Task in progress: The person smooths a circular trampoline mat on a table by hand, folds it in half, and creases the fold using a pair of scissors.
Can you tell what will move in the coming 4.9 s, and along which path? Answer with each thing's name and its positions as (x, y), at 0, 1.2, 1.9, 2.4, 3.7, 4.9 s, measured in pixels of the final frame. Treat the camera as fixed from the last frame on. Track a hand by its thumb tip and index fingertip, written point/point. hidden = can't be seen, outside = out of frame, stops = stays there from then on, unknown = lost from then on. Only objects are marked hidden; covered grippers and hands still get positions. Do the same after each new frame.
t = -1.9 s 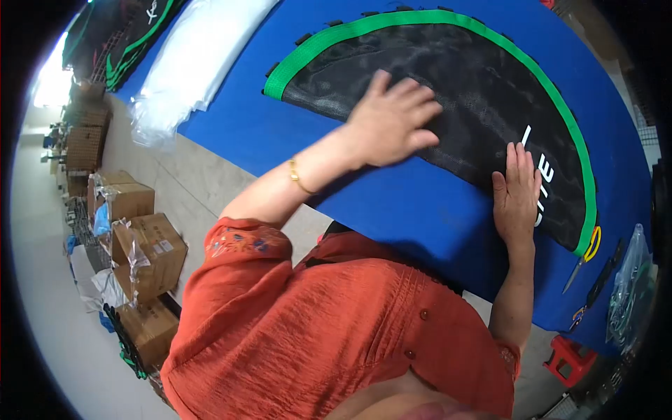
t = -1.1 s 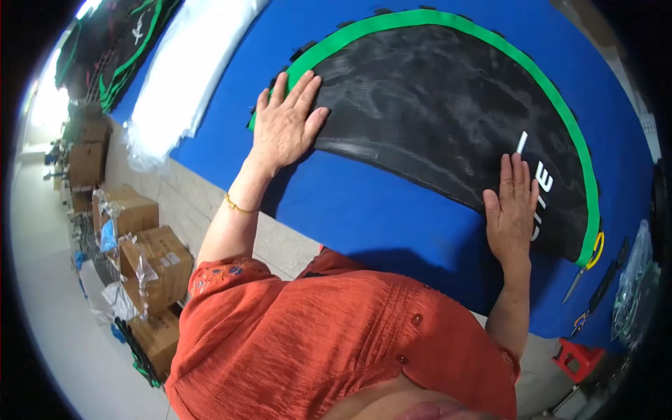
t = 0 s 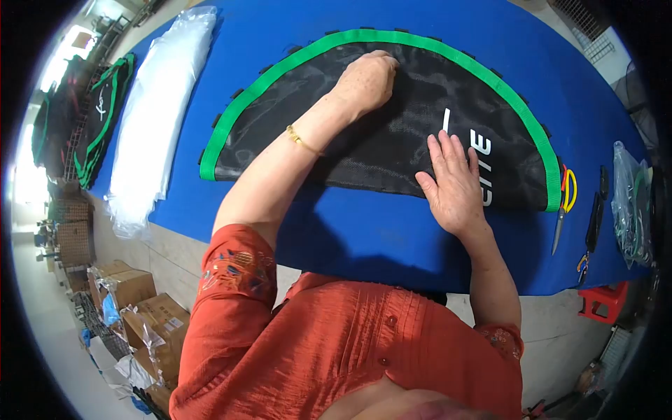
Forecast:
black trampoline mat with green border: (378, 115) (378, 115) (378, 115) (378, 115) (378, 115) outside
left hand: (391, 74)/(393, 67) (403, 91)/(373, 50) (396, 82)/(381, 52) (431, 95)/(419, 61) (402, 198)/(405, 165) unknown
right hand: (419, 176)/(434, 139) (419, 180)/(434, 138) (419, 178)/(436, 138) (421, 177)/(439, 140) (478, 213)/(470, 211) (353, 295)/(343, 263)

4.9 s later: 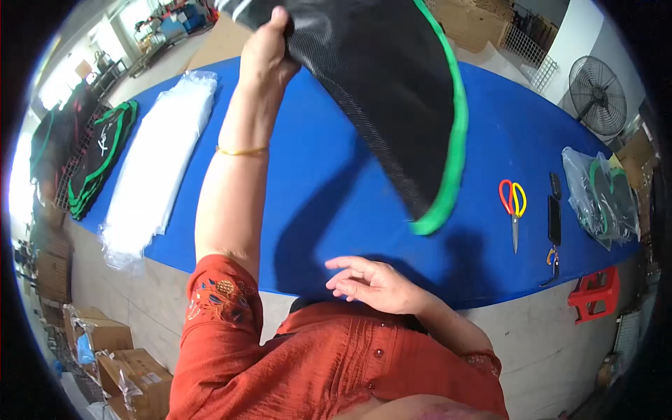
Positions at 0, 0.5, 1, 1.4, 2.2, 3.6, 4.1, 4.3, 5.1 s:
black trampoline mat with green border: (362, 52) (345, 174) (345, 198) stops
scissors with red and yellow handles: (514, 215) (514, 215) (514, 215) (514, 215) (514, 215) (396, 126) (334, 130) (328, 137) (318, 143)
left hand: (277, 6)/(303, 6) (312, 199)/(333, 206) (308, 209)/(301, 190) (291, 207)/(276, 181) (287, 208)/(275, 182) (324, 180)/(311, 154) stops
right hand: (338, 286)/(328, 267) (423, 232)/(402, 252) (401, 199)/(415, 171) (399, 202)/(407, 176) (482, 182)/(488, 170) (382, 130)/(393, 124) (323, 133)/(332, 129) (318, 138)/(327, 132) (308, 145)/(316, 138)

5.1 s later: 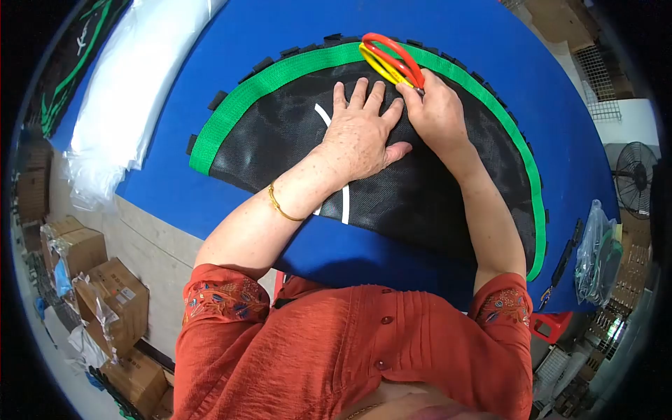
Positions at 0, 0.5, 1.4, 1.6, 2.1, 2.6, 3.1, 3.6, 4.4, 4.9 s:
scissors with red and yellow handles: (414, 88) (409, 83) (374, 93) (374, 90) (369, 92) (357, 100) (360, 98) (409, 97) (397, 96) (384, 95)
left hand: (404, 145)/(398, 97) (373, 146)/(345, 84) (367, 147)/(346, 83) (363, 148)/(341, 87) (343, 141)/(323, 89) (342, 142)/(322, 92) (350, 138)/(323, 87) (354, 135)/(327, 81) (355, 136)/(328, 81) (360, 134)/(339, 80)
right hand: (401, 85)/(412, 80) (396, 81)/(409, 79) (360, 89)/(375, 85) (358, 89)/(372, 85) (353, 91)/(368, 85) (340, 98)/(355, 94) (344, 97)/(358, 93) (397, 89)/(410, 89) (382, 91)/(397, 90) (373, 96)/(388, 94)

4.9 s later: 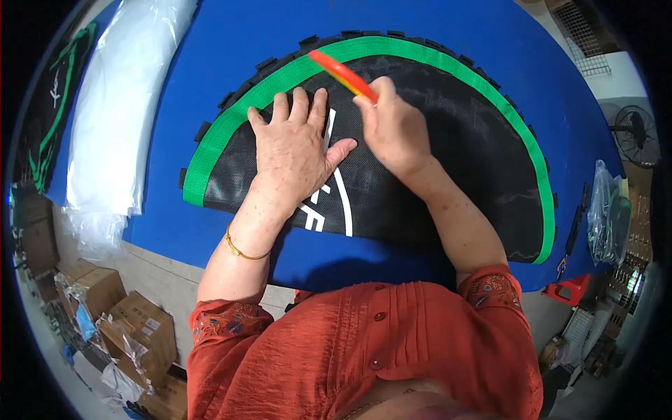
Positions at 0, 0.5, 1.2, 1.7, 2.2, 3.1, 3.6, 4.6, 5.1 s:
scissors with red and yellow handles: (370, 97) (400, 96) (454, 97) (453, 136) (438, 212) (515, 153) (500, 128) (526, 205) (518, 214)
right hand: (358, 100)/(373, 94) (384, 93)/(399, 90) (444, 94)/(456, 90) (440, 130)/(451, 127) (425, 211)/(437, 203) (510, 148)/(516, 148) (492, 126)/(501, 124) (522, 202)/(532, 201) (512, 208)/(519, 208)

